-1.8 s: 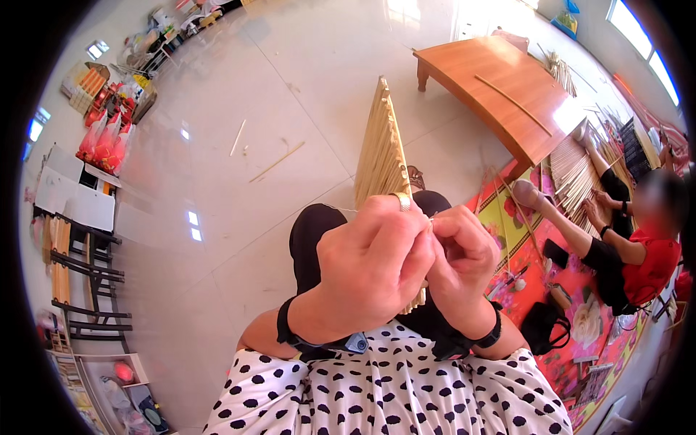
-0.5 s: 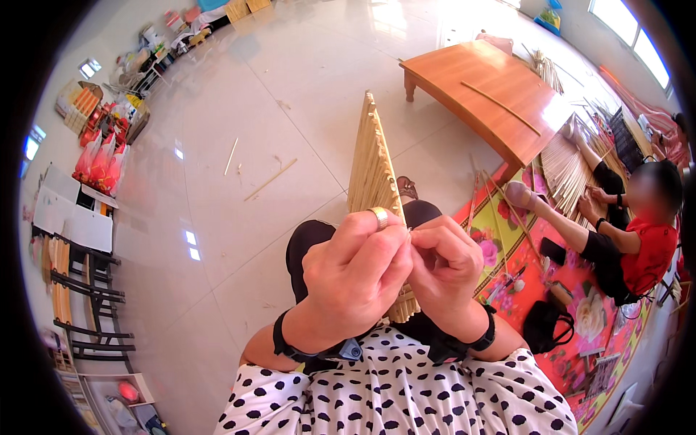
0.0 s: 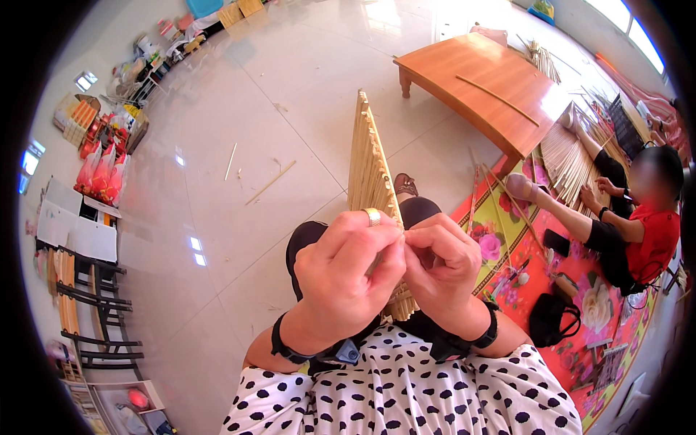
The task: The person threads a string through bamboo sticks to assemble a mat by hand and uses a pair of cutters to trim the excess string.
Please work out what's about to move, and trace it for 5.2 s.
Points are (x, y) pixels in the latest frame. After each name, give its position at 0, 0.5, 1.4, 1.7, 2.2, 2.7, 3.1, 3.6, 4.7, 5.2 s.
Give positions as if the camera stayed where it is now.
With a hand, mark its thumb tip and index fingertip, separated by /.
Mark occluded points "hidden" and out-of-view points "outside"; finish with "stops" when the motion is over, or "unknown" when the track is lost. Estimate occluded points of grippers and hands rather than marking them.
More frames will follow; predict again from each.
thin white string: hidden (396, 237) (390, 238) (382, 240) (388, 244) (389, 248) (387, 248) (390, 248) (382, 235) (386, 242)
left hand: (393, 238)/(393, 233) (390, 244)/(386, 237) (384, 243)/(379, 240) (379, 242)/(376, 240) (385, 250)/(382, 248) (384, 250)/(380, 251) (383, 250)/(380, 251) (384, 251)/(382, 251) (375, 237)/(372, 235) (387, 247)/(384, 246)
right hand: (395, 242)/(403, 238) (392, 245)/(401, 244) (380, 250)/(388, 246) (381, 250)/(388, 239) (393, 246)/(395, 239) (404, 231)/(402, 238) (390, 247)/(394, 237) (400, 233)/(390, 240) (376, 257)/(385, 251) (386, 246)/(397, 238)

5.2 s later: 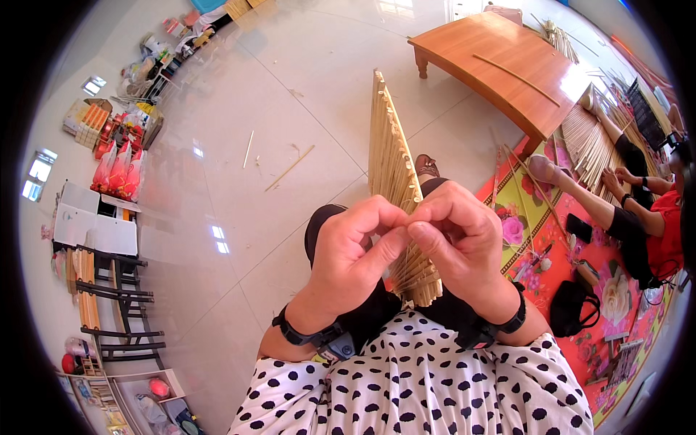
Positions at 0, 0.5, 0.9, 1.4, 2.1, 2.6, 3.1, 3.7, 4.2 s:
thin white string: (407, 224) (400, 220) (396, 222) (402, 317) (419, 214) (431, 206) hidden hidden hidden
metal sewing needle: hidden hidden hidden (413, 229) hidden hidden hidden (428, 218) hidden
left hand: (408, 230)/(404, 229) (395, 224)/(391, 226) (391, 225)/(388, 227) outside (400, 218)/(400, 215) (418, 215)/(416, 215) (413, 216)/(410, 226) outside (414, 237)/(416, 228)
right hand: (406, 228)/(417, 220) (430, 205)/(442, 213) (396, 242)/(401, 233) (418, 234)/(420, 234) (412, 221)/(420, 219) (420, 217)/(429, 219) (416, 219)/(426, 218) (429, 225)/(436, 222) (423, 224)/(431, 219)

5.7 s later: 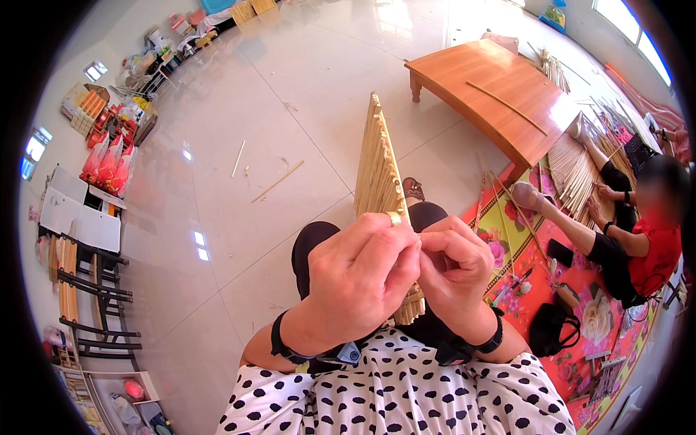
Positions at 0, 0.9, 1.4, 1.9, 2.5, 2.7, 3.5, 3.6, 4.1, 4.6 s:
thin white string: hidden (416, 235) (416, 237) (384, 250) (403, 261) (402, 263) (401, 268) (401, 268) (405, 253) (410, 251)
left hand: (407, 239)/(407, 233) (403, 234)/(403, 230) (408, 241)/(406, 235) (398, 239)/(393, 236) (401, 252)/(400, 253) (402, 254)/(401, 256) (399, 255)/(399, 256) (399, 253)/(400, 254) (409, 258)/(404, 251) (409, 256)/(404, 251)
right hand: (409, 247)/(414, 243) (405, 246)/(411, 242) (405, 249)/(413, 244) (400, 251)/(405, 241) (408, 251)/(411, 244) (411, 251)/(413, 246) (414, 252)/(409, 243) (411, 252)/(409, 244) (414, 243)/(413, 242) (422, 239)/(411, 240)

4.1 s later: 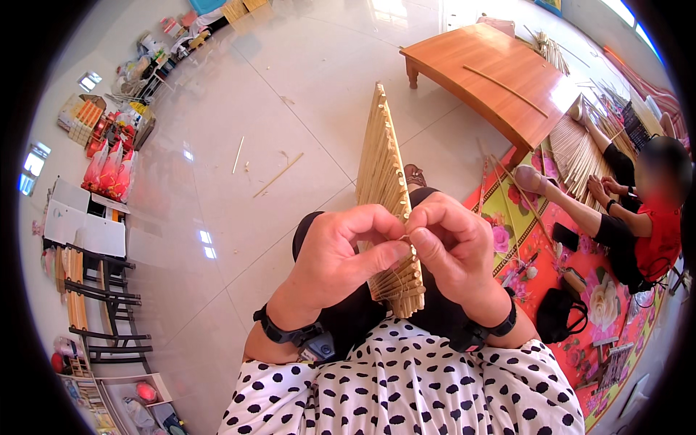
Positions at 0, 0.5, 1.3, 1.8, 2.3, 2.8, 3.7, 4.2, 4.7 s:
thin white string: (401, 240) (406, 238) (403, 226) (409, 223) (409, 226) (405, 225) (406, 225) (400, 217) (394, 229)
metal sewing needle: hidden (412, 235) (411, 223) (413, 218) (414, 221) (412, 221) (413, 219) (416, 208) hidden
left hand: (405, 245)/(400, 239) (405, 243)/(400, 238) (397, 231)/(397, 225) (396, 227)/(395, 224) (401, 232)/(400, 223) (404, 234)/(396, 214) (403, 237)/(401, 211) (399, 236)/(392, 213) (392, 227)/(388, 204)
right hand: (410, 230)/(408, 229) (417, 225)/(406, 227) (422, 212)/(410, 215) (414, 231)/(409, 204) (418, 217)/(412, 218) (417, 212)/(409, 216) (420, 208)/(413, 212) (420, 210)/(416, 201) (420, 216)/(411, 215)

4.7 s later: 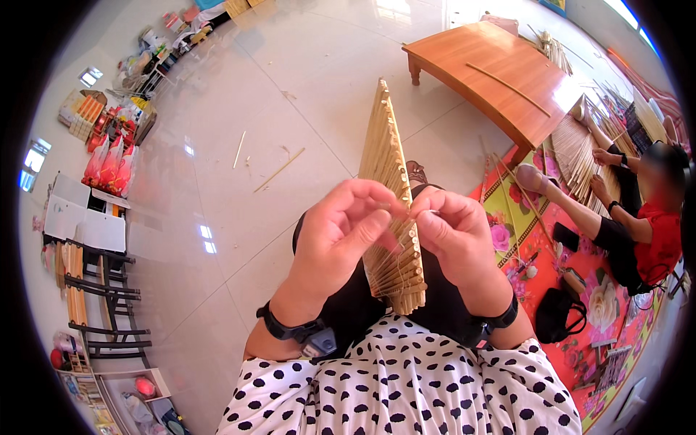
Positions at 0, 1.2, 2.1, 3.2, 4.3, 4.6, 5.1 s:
thin white string: (396, 226) (331, 209) (331, 280) (281, 256) (322, 258) (319, 258) (322, 281)
metal sewing needle: hidden (211, 164) (240, 202) (123, 200) hidden hidden hidden
left hand: (394, 225)/(391, 201) (231, 173)/(255, 173) (251, 222)/(269, 200) (143, 207)/(148, 210) (210, 219)/(213, 222) (222, 215)/(225, 219) (244, 221)/(246, 223)
right hand: (422, 214)/(414, 213) (424, 231)/(416, 230) (339, 258)/(335, 269) (443, 287)/(442, 288) (459, 286)/(454, 285) (436, 289)/(433, 288) (425, 327)/(422, 325)

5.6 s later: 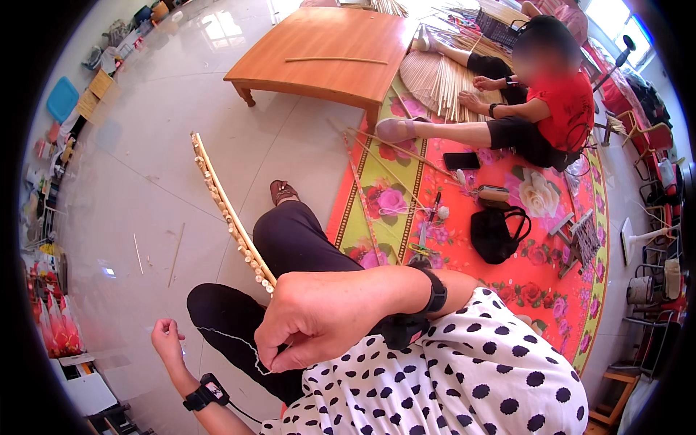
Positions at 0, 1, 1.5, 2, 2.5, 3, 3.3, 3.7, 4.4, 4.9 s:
bamboo stick mat: (245, 244) (245, 244) (245, 244) (245, 244) (245, 244) (249, 265) (254, 261) (266, 246) (238, 198) (243, 297)
thin white string: (234, 338) (226, 322) (252, 319) (253, 305) (210, 287) (228, 274) (220, 285) (199, 310) (163, 420) outside
metal sewing needle: hidden hidden hidden hidden hidden hidden hidden hidden (124, 413) outside
left hand: (171, 321)/(171, 321) (242, 335)/(224, 310) (246, 326)/(236, 319) (235, 315)/(231, 316) (206, 299)/(207, 299) (223, 284)/(226, 284) (215, 294)/(219, 295) (194, 321)/(197, 320) (132, 427)/(130, 420) outside
right hand: (281, 367)/(281, 364) (250, 337)/(255, 327) (269, 310)/(262, 308) (284, 286)/(277, 285) (280, 246)/(281, 224) (253, 228)/(279, 225) (246, 219)/(281, 218) (273, 184)/(293, 183) (402, 136)/(388, 144) (395, 234)/(379, 234)

